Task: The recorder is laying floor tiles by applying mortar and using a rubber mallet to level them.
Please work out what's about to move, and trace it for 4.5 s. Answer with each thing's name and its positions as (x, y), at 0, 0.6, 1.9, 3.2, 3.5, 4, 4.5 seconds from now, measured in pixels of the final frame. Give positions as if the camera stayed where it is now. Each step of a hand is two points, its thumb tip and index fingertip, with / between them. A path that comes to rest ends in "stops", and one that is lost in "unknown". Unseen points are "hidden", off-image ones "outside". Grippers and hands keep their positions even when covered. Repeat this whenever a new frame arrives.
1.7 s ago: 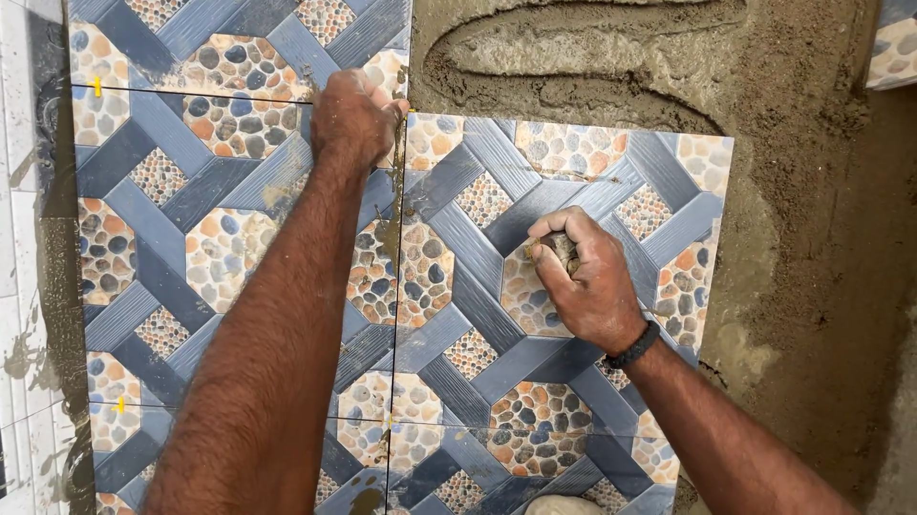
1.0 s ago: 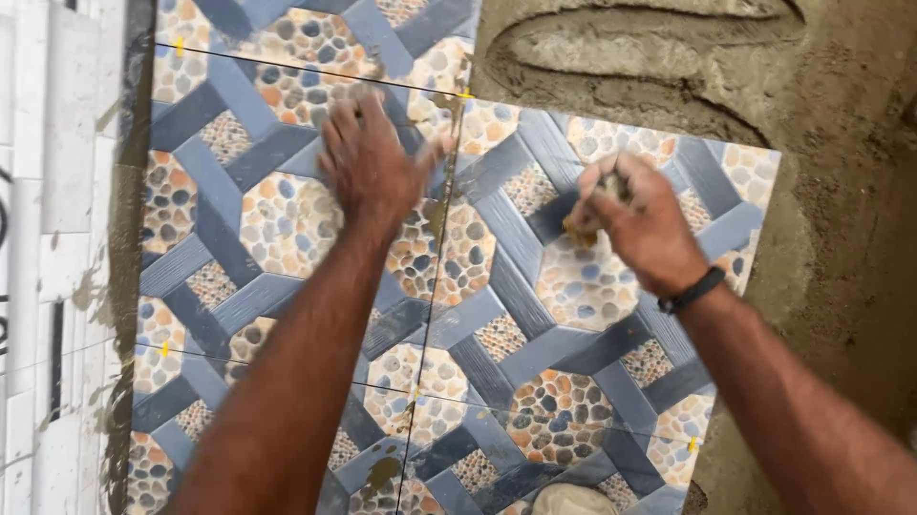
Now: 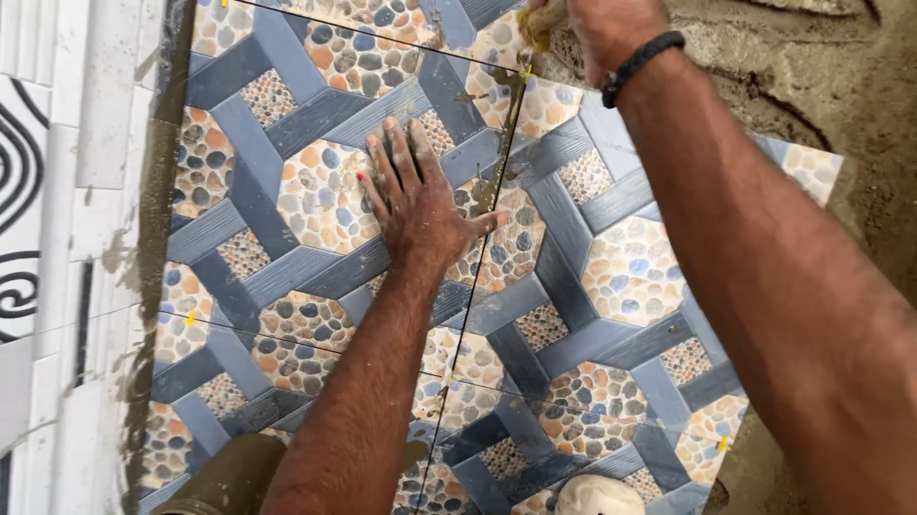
small wooden-handled mallet: (543, 21) (813, 180) (764, 307) (681, 110) (649, 112) (766, 141) (773, 271)
left hand: (505, 220)/(411, 125) (505, 223)/(414, 116) (478, 243)/(411, 129) (487, 246)/(417, 135) stops
right hand: (538, 4)/(529, 29) (855, 180)/(833, 189) (790, 285)/(793, 279) (698, 81)/(700, 74) (651, 83)/(656, 71) (789, 110)/(824, 73) (790, 239)/(796, 241)

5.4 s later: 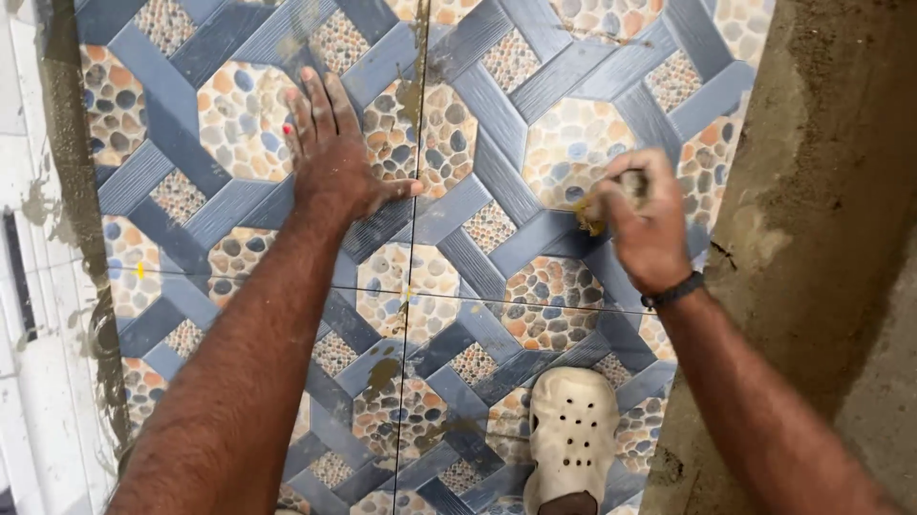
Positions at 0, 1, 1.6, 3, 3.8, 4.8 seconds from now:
small wooden-handled mallet: (610, 199) (646, 13) (650, 50) (617, 88) (707, 223) hidden
left hand: (419, 192)/(321, 77) (416, 206)/(319, 89) (417, 194)/(321, 78) outside (411, 8)/outside outside
right hand: (605, 180)/(612, 171) outside (631, 19)/(643, 9) (603, 78)/(606, 63) (727, 200)/(734, 192) (652, 282)/(676, 289)

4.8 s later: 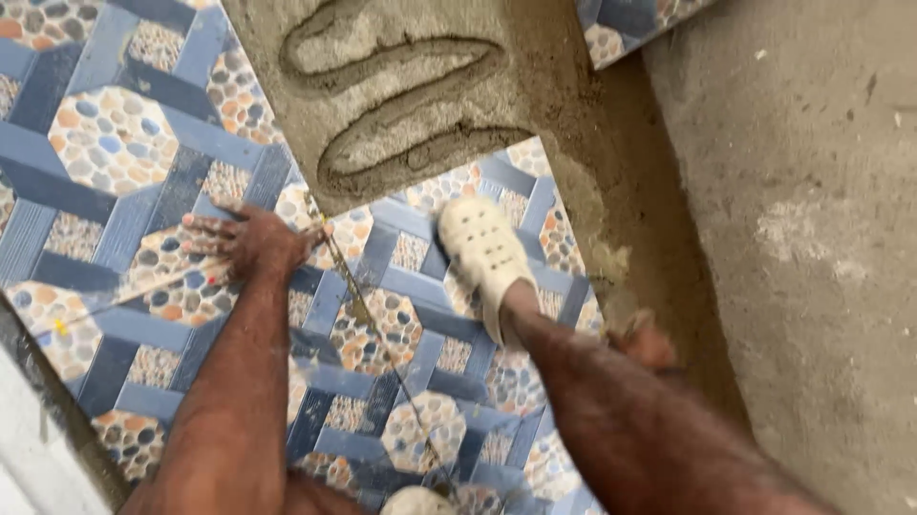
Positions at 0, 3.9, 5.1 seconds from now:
blue pebble-pattern floor tile: (633, 24) (479, 102) (469, 168)
left hand: (330, 229)/(208, 205) (322, 56)/(328, 80) (330, 153)/(287, 101)

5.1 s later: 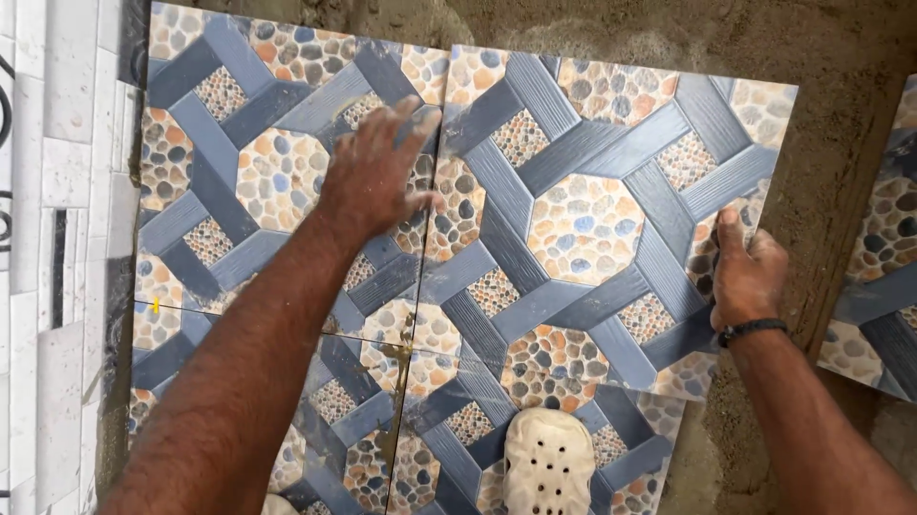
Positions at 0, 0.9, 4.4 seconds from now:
blue pebble-pattern floor tile: (590, 226) (567, 208) (622, 90)
left hand: (441, 197)/(426, 111) (423, 215)/(440, 121) (429, 108)/outside
right hand: (726, 205)/(719, 233) (680, 196)/(724, 233) (777, 267)/(771, 249)

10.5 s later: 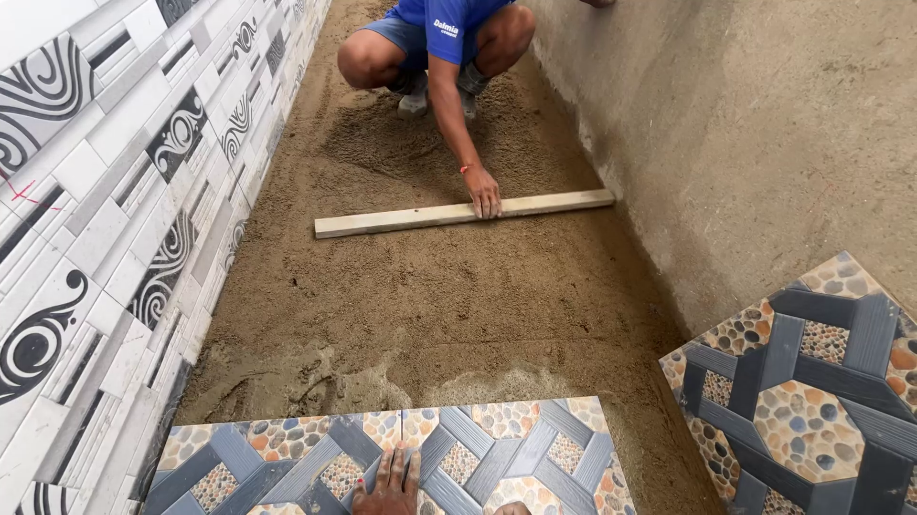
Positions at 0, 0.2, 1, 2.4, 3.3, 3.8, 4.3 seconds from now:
small wooden-handled mallet: hidden hidden outside outside outside (516, 425) (466, 430)
left hand: (422, 509)/(412, 456) (409, 508)/(410, 458) (406, 513)/(413, 458) outside/(408, 455) outside/(410, 449) outside/(405, 442) outside/(403, 444)

